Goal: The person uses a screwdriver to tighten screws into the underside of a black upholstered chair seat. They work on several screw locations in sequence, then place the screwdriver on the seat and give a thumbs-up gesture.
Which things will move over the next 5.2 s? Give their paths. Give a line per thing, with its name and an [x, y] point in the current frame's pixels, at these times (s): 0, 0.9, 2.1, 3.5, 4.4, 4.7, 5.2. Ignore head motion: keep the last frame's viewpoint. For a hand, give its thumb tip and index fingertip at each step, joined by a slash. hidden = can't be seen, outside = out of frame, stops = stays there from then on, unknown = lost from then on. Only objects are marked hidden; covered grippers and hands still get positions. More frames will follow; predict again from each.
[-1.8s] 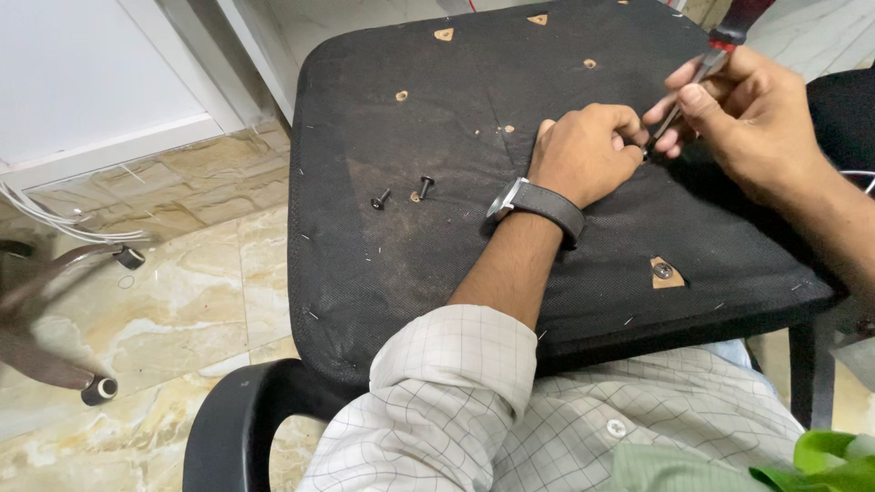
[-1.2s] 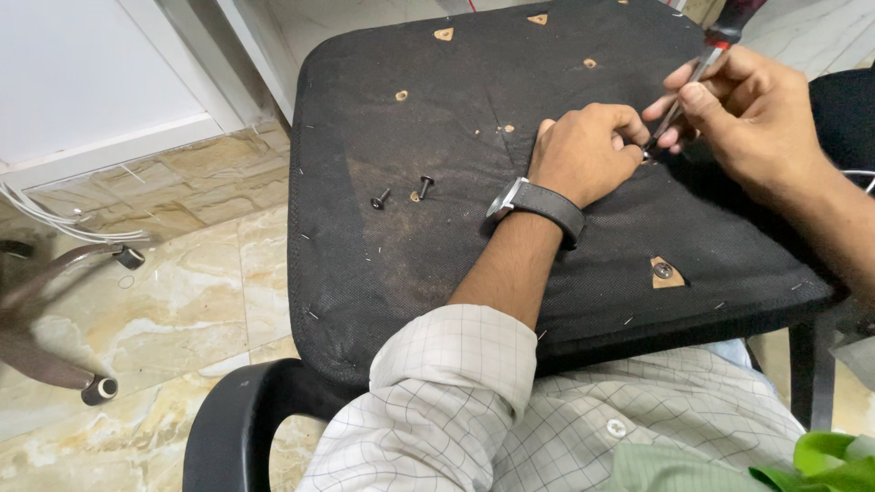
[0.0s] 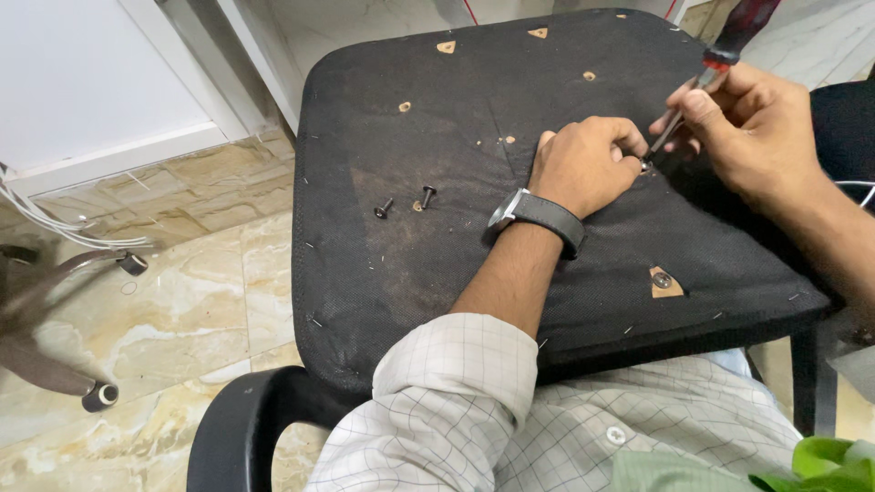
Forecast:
screwdriver with red and black handle: [715, 67] [708, 69] [702, 68] [718, 74] [718, 75] [719, 84] [718, 87]
right hand: [686, 94]/[675, 101] [687, 109]/[678, 108] [675, 112]/[664, 112] [673, 116]/[673, 115] [687, 107]/[675, 112] [674, 116]/[670, 125] [671, 127]/[671, 130]

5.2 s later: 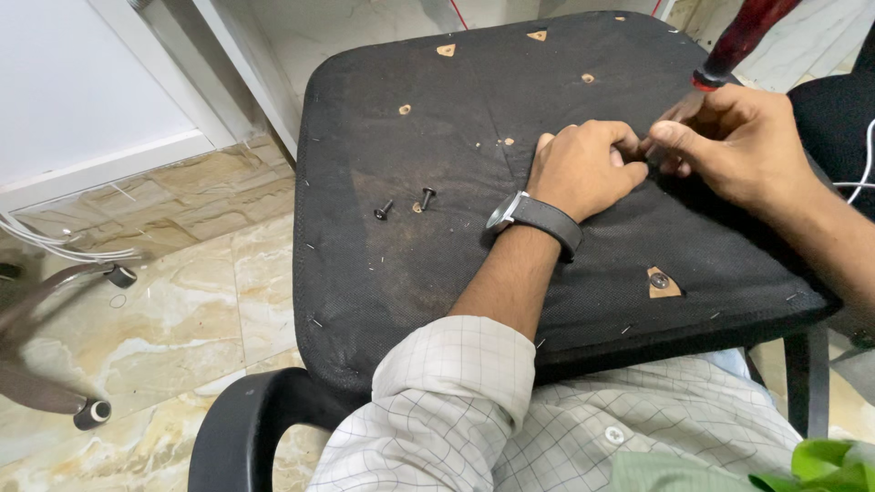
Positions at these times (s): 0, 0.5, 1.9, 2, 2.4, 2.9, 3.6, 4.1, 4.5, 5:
right hand: [661, 127]/[661, 129] [668, 117]/[662, 121] [665, 117]/[663, 117] [678, 117]/[666, 114] [671, 114]/[659, 113] [676, 115]/[662, 120] [664, 122]/[679, 123] [678, 118]/[664, 112] [666, 115]/[668, 119] [661, 130]/[663, 126]

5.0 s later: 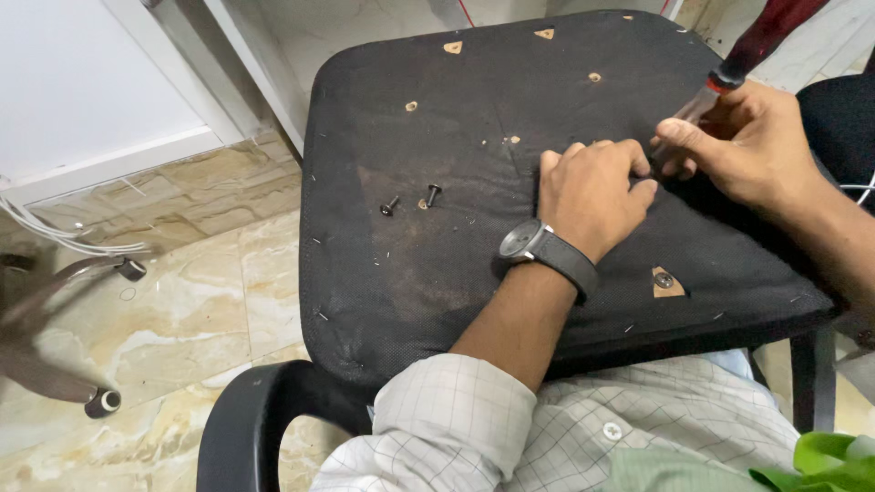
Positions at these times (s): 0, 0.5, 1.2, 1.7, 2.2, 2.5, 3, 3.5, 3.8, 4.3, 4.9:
screwdriver with red and black handle: [719, 86] [715, 87] [719, 85] [656, 129] [612, 131] [510, 74] [475, 103] [482, 115] [486, 116] [466, 92] [438, 122]
black screw: hidden hidden [647, 175] [637, 177] [593, 192] [475, 169] [457, 197] [460, 207] [460, 208] [441, 201] hidden
black screw: [433, 195] [433, 195] [433, 195] [433, 195] [433, 195] [438, 175] hidden hidden hidden hidden hidden
left hand: [652, 187]/[641, 169] [668, 203]/[664, 169] [667, 248]/[646, 193] [442, 231]/[421, 191] [443, 202]/[428, 142] [446, 209]/[456, 149] [429, 179]/[431, 169] [421, 170]/[416, 168] [417, 202]/[408, 208] [416, 190]/[405, 200] [421, 205]/[409, 198]
right hand: [669, 127]/[672, 124] [668, 131]/[670, 129] [676, 118]/[677, 129] [642, 155]/[642, 146] [603, 159]/[598, 151] [485, 105]/[486, 110] [459, 134]/[460, 139] [464, 148]/[466, 150] [465, 150]/[467, 152] [447, 125]/[449, 132] [417, 150]/[420, 149]

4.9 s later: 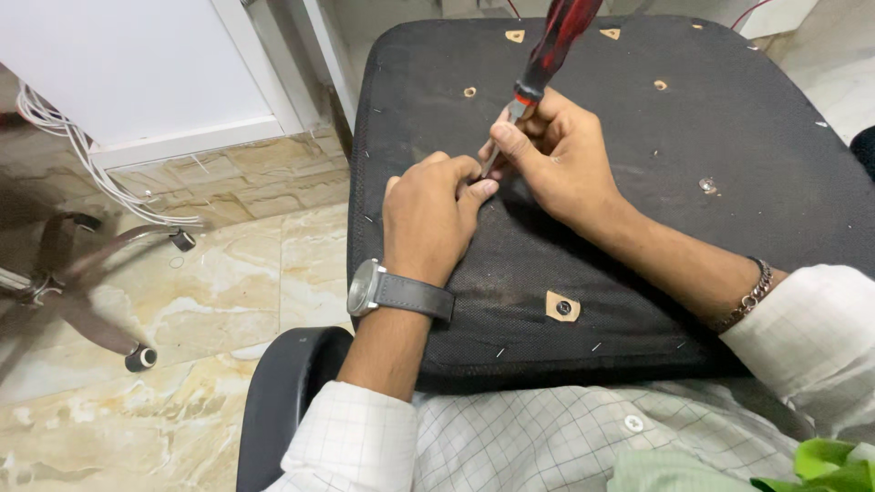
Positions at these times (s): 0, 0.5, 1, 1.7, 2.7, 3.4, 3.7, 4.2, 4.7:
screwdriver with red and black handle: [524, 100] [528, 93] [524, 96] [515, 94] [505, 90] [493, 106] [498, 104] stops
left hand: [492, 182]/[479, 174] [497, 181]/[471, 186] [499, 192]/[473, 185] [484, 196]/[475, 182] [489, 195]/[473, 184] [494, 199]/[467, 194] [493, 198]/[468, 201] [486, 199]/[468, 200] [487, 199]/[468, 192]
right hand: [498, 126]/[500, 126] [503, 121]/[505, 123] [500, 127]/[502, 123] [494, 140]/[493, 132] [494, 139]/[480, 136] [482, 148]/[473, 147] [488, 142]/[475, 133] [488, 144]/[483, 138] [484, 145]/[479, 140]

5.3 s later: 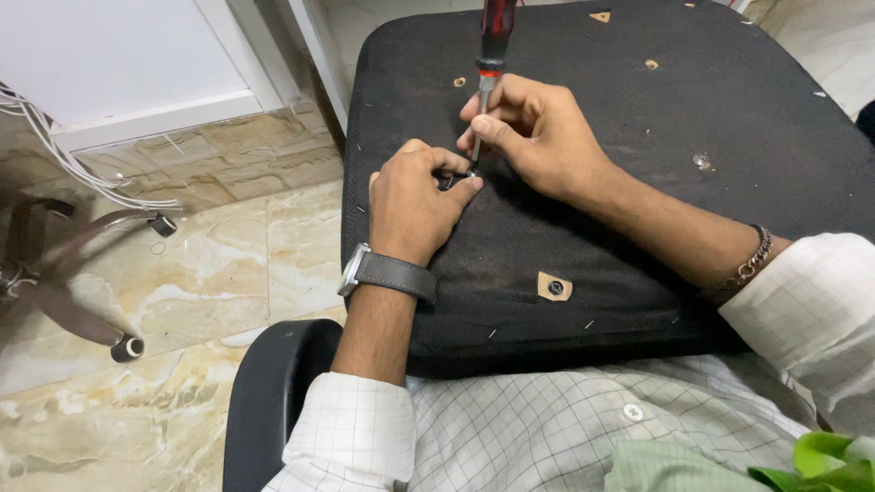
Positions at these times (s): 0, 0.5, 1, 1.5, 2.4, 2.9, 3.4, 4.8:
screwdriver with red and black handle: [488, 74] [487, 78] [490, 89] [502, 85] [494, 88] [486, 77] [488, 85] [482, 89]
right hand: [480, 124]/[470, 117] [476, 127]/[469, 118] [477, 128]/[463, 125] [481, 128]/[474, 125] [474, 126]/[475, 131] [469, 130]/[478, 122] [472, 125]/[485, 127] [475, 123]/[470, 128]

